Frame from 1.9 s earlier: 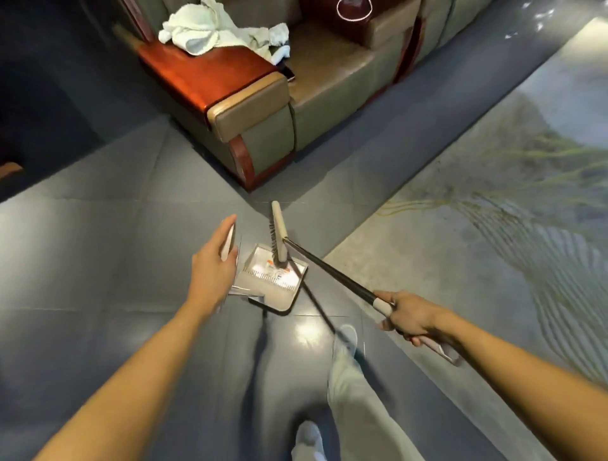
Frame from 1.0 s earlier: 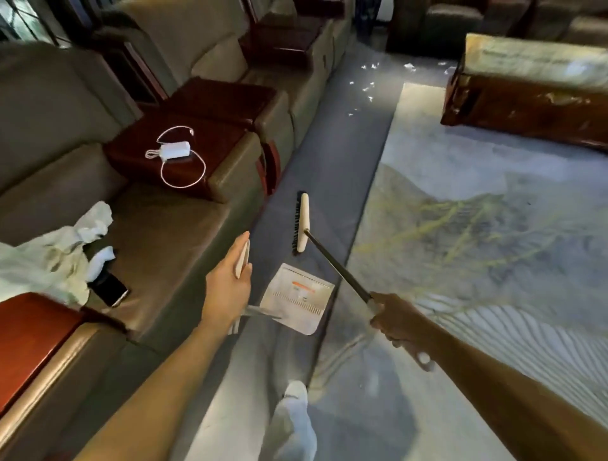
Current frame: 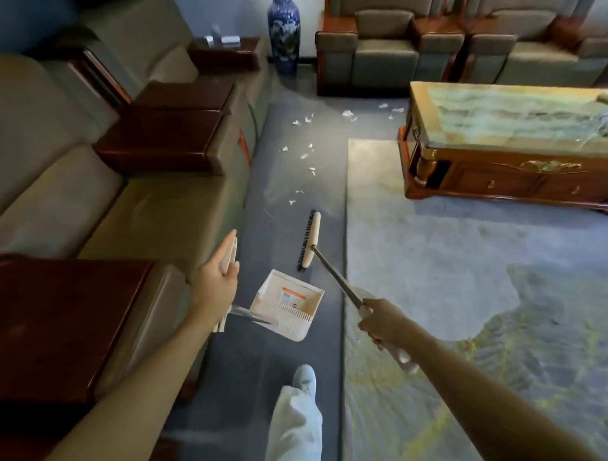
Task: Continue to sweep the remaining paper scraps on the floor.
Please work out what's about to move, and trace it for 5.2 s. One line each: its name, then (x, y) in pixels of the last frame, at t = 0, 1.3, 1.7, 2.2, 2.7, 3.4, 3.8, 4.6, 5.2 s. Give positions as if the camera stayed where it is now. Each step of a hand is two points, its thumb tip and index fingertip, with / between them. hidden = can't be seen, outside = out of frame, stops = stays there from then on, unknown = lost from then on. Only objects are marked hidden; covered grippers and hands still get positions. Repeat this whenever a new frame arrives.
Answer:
long-handled broom: (337, 277) (319, 101) (314, 105) (326, 78) (327, 80) (312, 59) (293, 70) (317, 42) (316, 36)
long-handled beige dustpan: (285, 305) (295, 105) (293, 101) (302, 82) (308, 72) (295, 66) (280, 66) (293, 46) (303, 37)
left hand: (234, 263)/(233, 232) (277, 98)/(273, 93) (277, 89)/(275, 82) (285, 73)/(283, 66) (290, 63)/(289, 57) (277, 58)/(275, 51) (263, 56)/(261, 50) (279, 38)/(279, 32) (291, 27)/(292, 24)
right hand: (368, 328)/(362, 318) (331, 109)/(333, 113) (341, 102)/(335, 107) (344, 80)/(343, 84) (343, 83)/(339, 88) (330, 58)/(328, 63) (310, 69)/(305, 76) (326, 45)/(325, 48) (329, 34)/(324, 40)

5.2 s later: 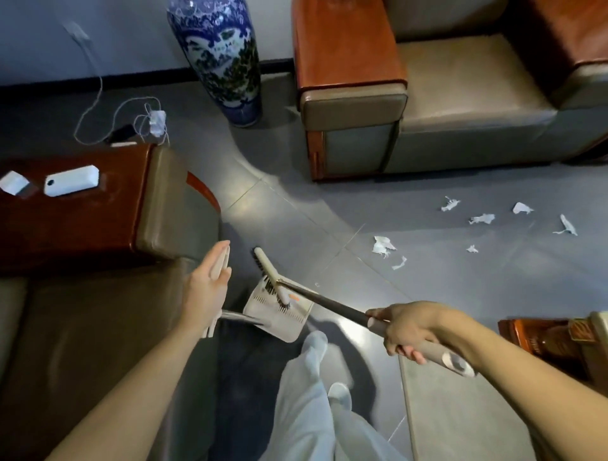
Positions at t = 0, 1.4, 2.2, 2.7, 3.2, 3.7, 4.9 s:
long-handled broom: (328, 303) (428, 214) (575, 164) (549, 158) (568, 189) (584, 153) outside
long-handled beige dustpan: (278, 309) (387, 187) (513, 136) (519, 109) (526, 125) (554, 119) outside
left hand: (226, 269)/(227, 243) (383, 137)/(401, 123) (504, 84)/(525, 68) (527, 73)/(552, 61) (559, 99)/(587, 95) (584, 83)/outside outside
right hand: (390, 346)/(363, 322) (457, 267)/(455, 248) (574, 203)/(563, 205) (569, 199)/(563, 200) (541, 218)/(539, 221) (578, 181)/(578, 188) outside

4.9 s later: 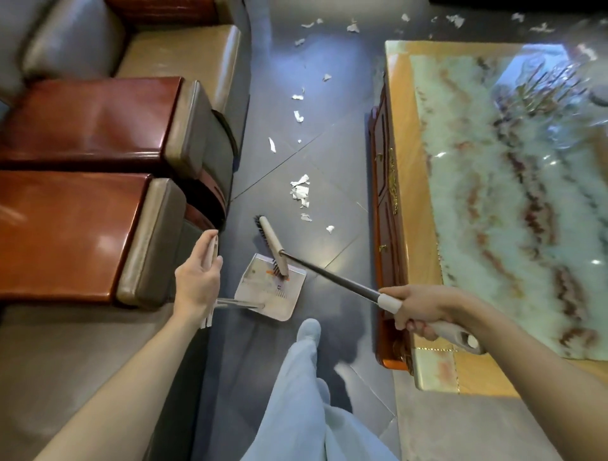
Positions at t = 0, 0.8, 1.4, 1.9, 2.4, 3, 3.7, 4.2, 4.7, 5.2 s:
long-handled broom: (333, 277) (335, 203) (333, 114) (333, 131) (330, 61) (291, 47) outside outside (338, 1) outside
long-handled beige dustpan: (270, 289) (284, 202) (289, 158) (298, 141) (291, 96) (257, 46) (280, 16) outside outside outside
clump of white paper scraps: (300, 191) (300, 191) (300, 191) (290, 132) (289, 91) (256, 42) (279, 11) hidden hidden hidden
left hand: (219, 256)/(214, 232) (259, 159)/(259, 139) (251, 140)/(248, 120) (258, 123)/(255, 100) (242, 78)/(238, 58) (229, 27)/(227, 9) outside outside outside outside
right hand: (397, 326)/(372, 298) (373, 236)/(364, 221) (365, 130)/(355, 129) (377, 135)/(359, 140) (362, 73)/(353, 76) (314, 52)/(309, 60) outside/(330, 1) (349, 3)/(343, 9) outside/(362, 1) outside

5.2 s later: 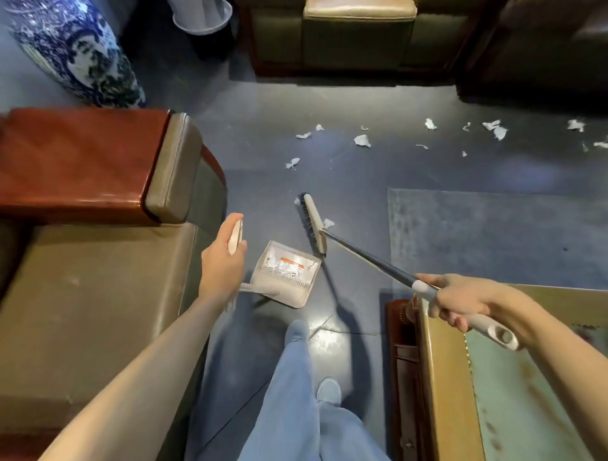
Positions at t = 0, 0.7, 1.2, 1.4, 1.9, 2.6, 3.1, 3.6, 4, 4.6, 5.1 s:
long-handled broom: (369, 258) (340, 214) (368, 216) (401, 222) (372, 258) (335, 161) (304, 145) (335, 133) (312, 167) (327, 72) (327, 49)
long-handled beige dustpan: (284, 276) (281, 192) (298, 195) (322, 205) (337, 218) (273, 172) (277, 136) (275, 144) (265, 147) (274, 95) (286, 55)
left hand: (241, 238)/(240, 214) (267, 152)/(271, 134) (286, 160)/(294, 144) (306, 167)/(318, 151) (340, 176)/(353, 160) (239, 144)/(239, 127) (229, 114)/(230, 93) (236, 118)/(237, 101) (245, 113)/(246, 96) (240, 72)/(240, 57) (256, 42)/(256, 26)
right hand: (442, 303)/(411, 274) (362, 261)/(366, 248) (417, 275)/(404, 243) (438, 275)/(434, 252) (404, 325)/(400, 288) (379, 186)/(365, 177) (363, 154)/(343, 156) (386, 157)/(365, 144) (357, 187)/(342, 180) (360, 82)/(348, 86) (355, 54)/(347, 64)

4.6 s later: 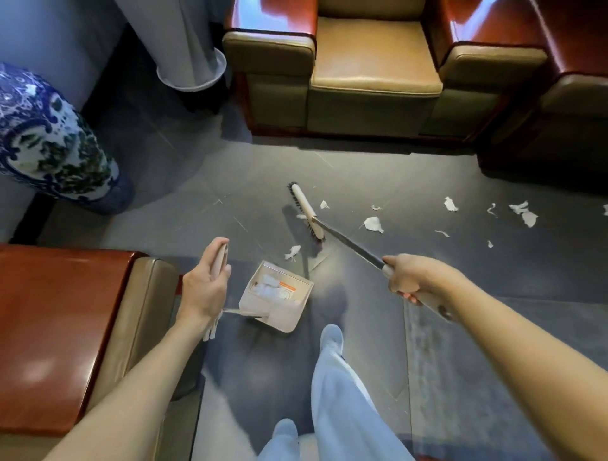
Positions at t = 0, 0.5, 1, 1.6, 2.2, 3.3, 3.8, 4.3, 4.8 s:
long-handled broom: (351, 245) (346, 181) (356, 199) (331, 129) (306, 126) (333, 168) (323, 200) (302, 167) (396, 150)
long-handled beige dustpan: (275, 298) (294, 218) (296, 194) (270, 139) (270, 115) (316, 123) (281, 134) (285, 131) (349, 113)
left hand: (226, 265)/(226, 241) (251, 199)/(251, 176) (257, 165)/(259, 143) (251, 103)/(257, 86) (266, 83)/(277, 66) (334, 81)/(352, 68) (299, 98)/(319, 93) (304, 89)/(323, 79) (356, 69)/(369, 61)
right hand: (402, 281)/(380, 263) (386, 201)/(372, 201) (418, 220)/(387, 213) (352, 153)/(346, 157) (333, 156)/(322, 151) (335, 207)/(341, 193) (300, 233)/(322, 228) (287, 200)/(299, 189) (389, 174)/(392, 177)

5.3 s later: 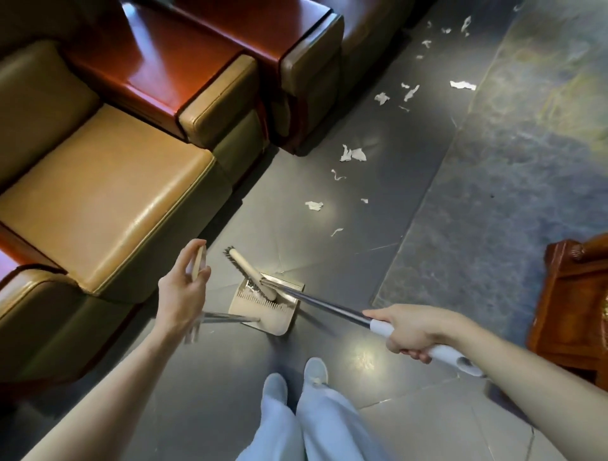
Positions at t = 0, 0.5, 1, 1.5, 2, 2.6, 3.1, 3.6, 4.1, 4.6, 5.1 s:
long-handled broom: (321, 304) (386, 200) (382, 188) (368, 199) (353, 161) (382, 134) (399, 84) (349, 128) (350, 140) (402, 116) (463, 79)
long-handled beige dustpan: (266, 305) (302, 207) (312, 160) (306, 172) (294, 167) (311, 127) (332, 99) (292, 115) (288, 127) (324, 101) (392, 52)
torn white paper scrap: (353, 154) (353, 154) (353, 154) (353, 154) (353, 154) (353, 154) (353, 154) (317, 111) hidden hidden hidden
left hand: (206, 265)/(208, 240) (273, 169)/(277, 148) (294, 136)/(303, 110) (292, 134)/(299, 114) (271, 128)/(275, 109) (289, 95)/(294, 76) (293, 78)/(295, 64) (269, 88)/(276, 74) (270, 88)/(277, 71) (299, 67)/(306, 49) (365, 14)/outside
right hand: (396, 339)/(359, 307) (425, 249)/(413, 225) (405, 227)/(401, 210) (419, 238)/(400, 218) (388, 188)/(377, 174) (425, 163)/(409, 148) (422, 97)/(412, 101) (382, 144)/(371, 140) (395, 161)/(378, 150) (433, 140)/(428, 129) (492, 97)/(484, 105)

